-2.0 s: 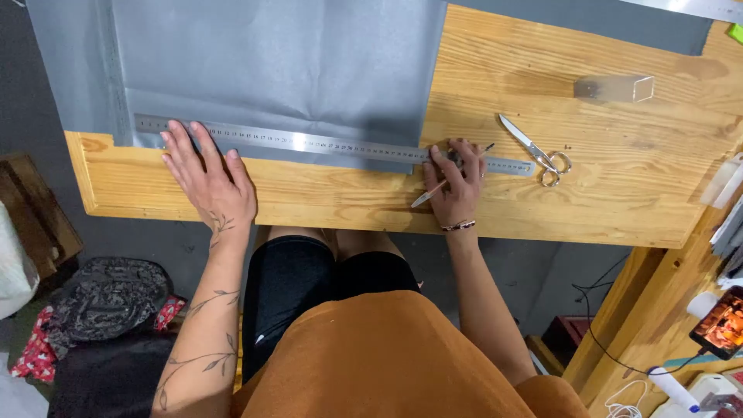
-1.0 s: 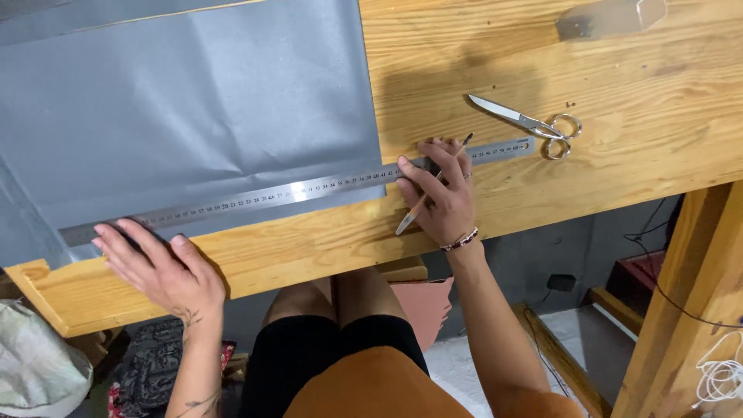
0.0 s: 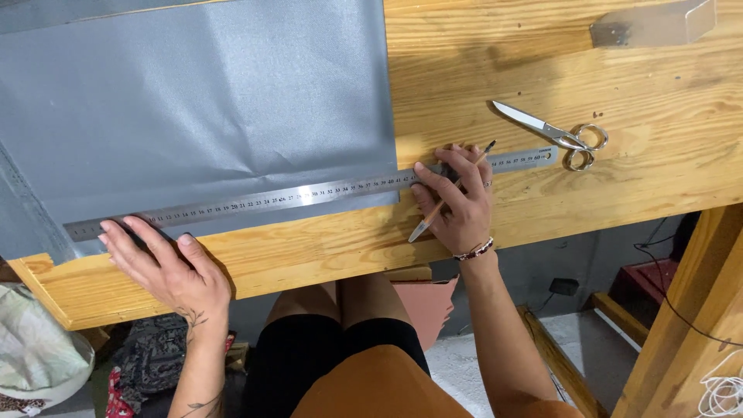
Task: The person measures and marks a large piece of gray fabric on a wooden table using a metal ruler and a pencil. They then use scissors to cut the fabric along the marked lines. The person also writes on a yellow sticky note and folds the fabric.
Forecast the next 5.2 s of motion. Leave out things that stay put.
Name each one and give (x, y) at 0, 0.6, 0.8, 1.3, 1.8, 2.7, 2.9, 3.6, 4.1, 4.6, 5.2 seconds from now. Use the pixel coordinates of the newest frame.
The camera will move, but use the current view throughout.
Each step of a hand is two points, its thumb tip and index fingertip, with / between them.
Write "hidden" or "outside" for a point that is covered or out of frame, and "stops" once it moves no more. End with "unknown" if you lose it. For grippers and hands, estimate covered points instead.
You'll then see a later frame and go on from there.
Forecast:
shorter steel ruler: (318, 192) (304, 196) (296, 198) (259, 228) (223, 249) (247, 255) (285, 225) (219, 277) (15, 218) (32, 194) (48, 177)
orange pencil with clear cap: (450, 194) (450, 195) (448, 199) (112, 213) outside (124, 163) (298, 225) (277, 252) (23, 74) (7, 16) outside
left hand: (178, 240)/(128, 219) (176, 242)/(124, 221) (185, 236)/(130, 218) (169, 247)/(119, 235) (155, 254)/(116, 242) (160, 257)/(101, 245) (200, 228)/(158, 217) (112, 373)/(101, 377) (37, 353)/(94, 355) (76, 298)/(53, 319) (112, 182)/(33, 217)
right hand: (416, 182)/(416, 170) (418, 183)/(417, 169) (415, 184)/(418, 169) (80, 234)/(75, 237) outside/(16, 229) (103, 175)/(108, 175) (279, 200)/(261, 189) (241, 260)/(237, 233) (9, 86)/outside outside outside

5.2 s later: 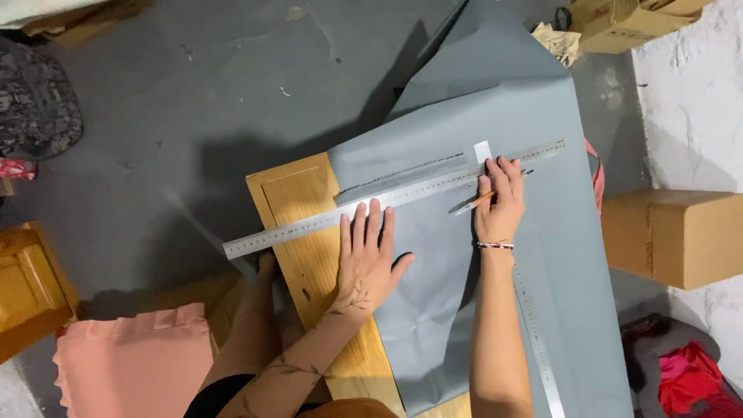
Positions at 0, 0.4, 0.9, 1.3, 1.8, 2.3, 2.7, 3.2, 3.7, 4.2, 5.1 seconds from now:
orange pencil with clear cap: (488, 194) (488, 190) (488, 191) (489, 193) (489, 192) (491, 192) (487, 191) (445, 180) (368, 187) (421, 171) (516, 145)
left hand: (416, 251)/(391, 208) (419, 249)/(395, 207) (417, 248)/(394, 207) (416, 248)/(394, 207) (417, 250)/(395, 207) (425, 247)/(402, 203) (435, 254)/(413, 198) (433, 253)/(413, 198) (412, 235)/(400, 214) (437, 254)/(408, 213) (430, 251)/(413, 197)
right hand: (482, 176)/(488, 162) (482, 172)/(489, 157) (482, 173)/(489, 158) (480, 174)/(488, 161) (480, 175)/(489, 161) (479, 175)/(490, 159) (478, 174)/(488, 158) (427, 173)/(428, 168) (345, 200)/(349, 192) (392, 183)/(397, 179) (487, 148)/(494, 148)

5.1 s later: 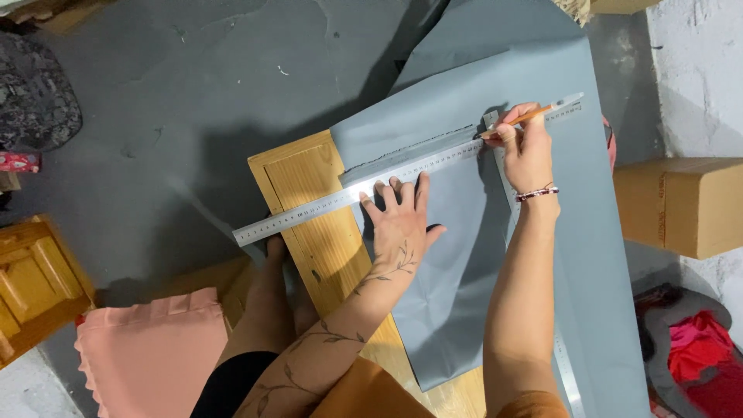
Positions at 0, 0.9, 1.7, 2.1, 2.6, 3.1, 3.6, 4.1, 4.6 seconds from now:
shorter steel ruler: (412, 168) (413, 169) (415, 216) (489, 296) (505, 336) stops
orange pencil with clear cap: (532, 115) (578, 181) (483, 382) stops
metal scissors: hidden hidden outside outside outside outside (334, 272) (441, 410) outside
left hand: (441, 230)/(422, 175) (404, 232)/(406, 186) (315, 268)/(305, 261) (377, 332)/(374, 315) (404, 370)/(414, 336) (389, 207)/(402, 204) (377, 182)/(418, 170) (379, 208)/(408, 199) (419, 364)/(436, 367)
right hand: (500, 120)/(507, 120) (567, 164)/(565, 172) (466, 369)/(477, 371) outside outside (418, 396)/outside (295, 259)/(290, 285) (412, 407)/(416, 409) outside

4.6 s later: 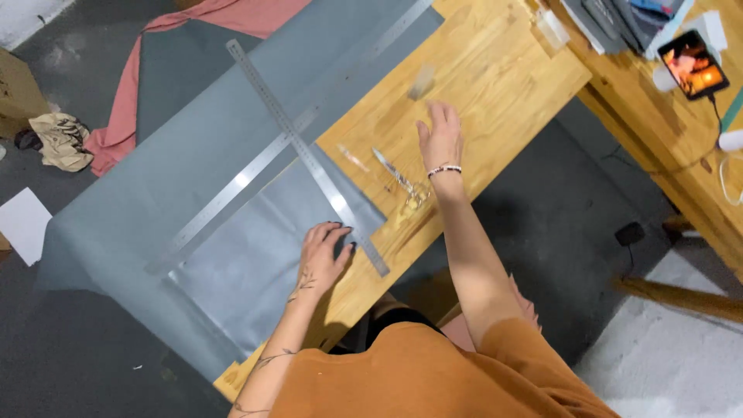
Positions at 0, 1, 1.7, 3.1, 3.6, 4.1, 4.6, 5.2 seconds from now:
clear plastic pin box: (421, 82) (413, 143) (415, 120) (380, 148) (380, 148) hidden hidden hidden
left hand: (349, 249)/(349, 232) (414, 148)/(425, 141) (415, 135)/(422, 109) (204, 316)/(196, 302) (236, 339)/(205, 291) (229, 357)/(229, 343) (225, 360)/(220, 338) (224, 358)/(216, 333)
right hand: (419, 125)/(427, 103) (408, 150)/(413, 142) (430, 116)/(427, 112) (280, 258)/(280, 258) (274, 314)/(273, 312) (247, 342)/(248, 337) (243, 346)/(245, 342) (237, 342)/(238, 339)

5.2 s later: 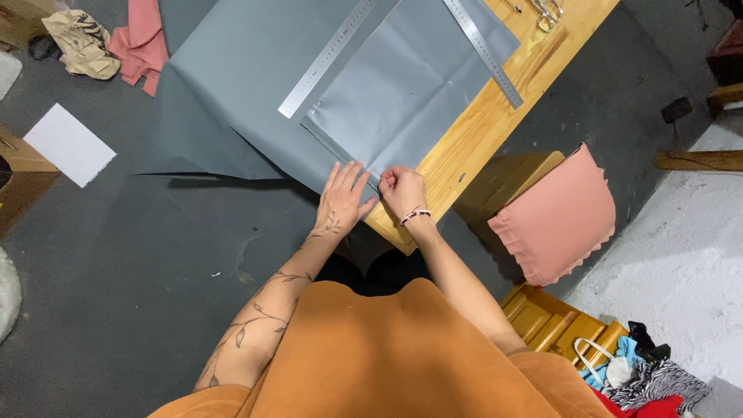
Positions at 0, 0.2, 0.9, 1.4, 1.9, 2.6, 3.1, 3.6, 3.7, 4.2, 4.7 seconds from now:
left hand: (377, 195)/(368, 170) (377, 197)/(366, 170) (377, 198)/(366, 170) (376, 196)/(366, 167) (374, 195)/(366, 169) (372, 196)/(371, 171) (369, 189)/(362, 158) (356, 175)/(345, 152) (352, 171)/(341, 150) (345, 166)/(336, 145) (343, 166)/(333, 143)
right hand: (383, 182)/(383, 181) (384, 181)/(383, 181) (382, 179)/(379, 178) (378, 179)/(377, 178) (377, 177)/(375, 175) (396, 137)/(400, 137) (405, 95)/(408, 99) (383, 118)/(382, 116) (370, 129)/(370, 126) (346, 155)/(349, 152) (344, 153)/(347, 150)

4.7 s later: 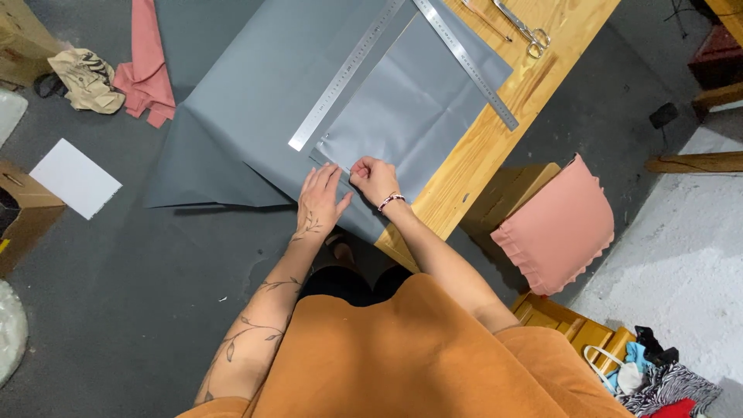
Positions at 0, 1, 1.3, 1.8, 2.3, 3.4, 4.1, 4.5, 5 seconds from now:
left hand: (351, 191)/(340, 170) (351, 191)/(338, 168) (354, 193)/(336, 164) (353, 193)/(338, 166) (351, 191)/(341, 170) (350, 178)/(346, 171) (352, 165)/(346, 165) stops
right hand: (351, 178)/(353, 174) (352, 177)/(352, 176) (353, 176)/(352, 175) (351, 174)/(348, 173) (349, 173)/(347, 172) (378, 176)/(389, 174) (401, 186)/(407, 183) (400, 189)/(406, 185) (516, 73)/(529, 57)

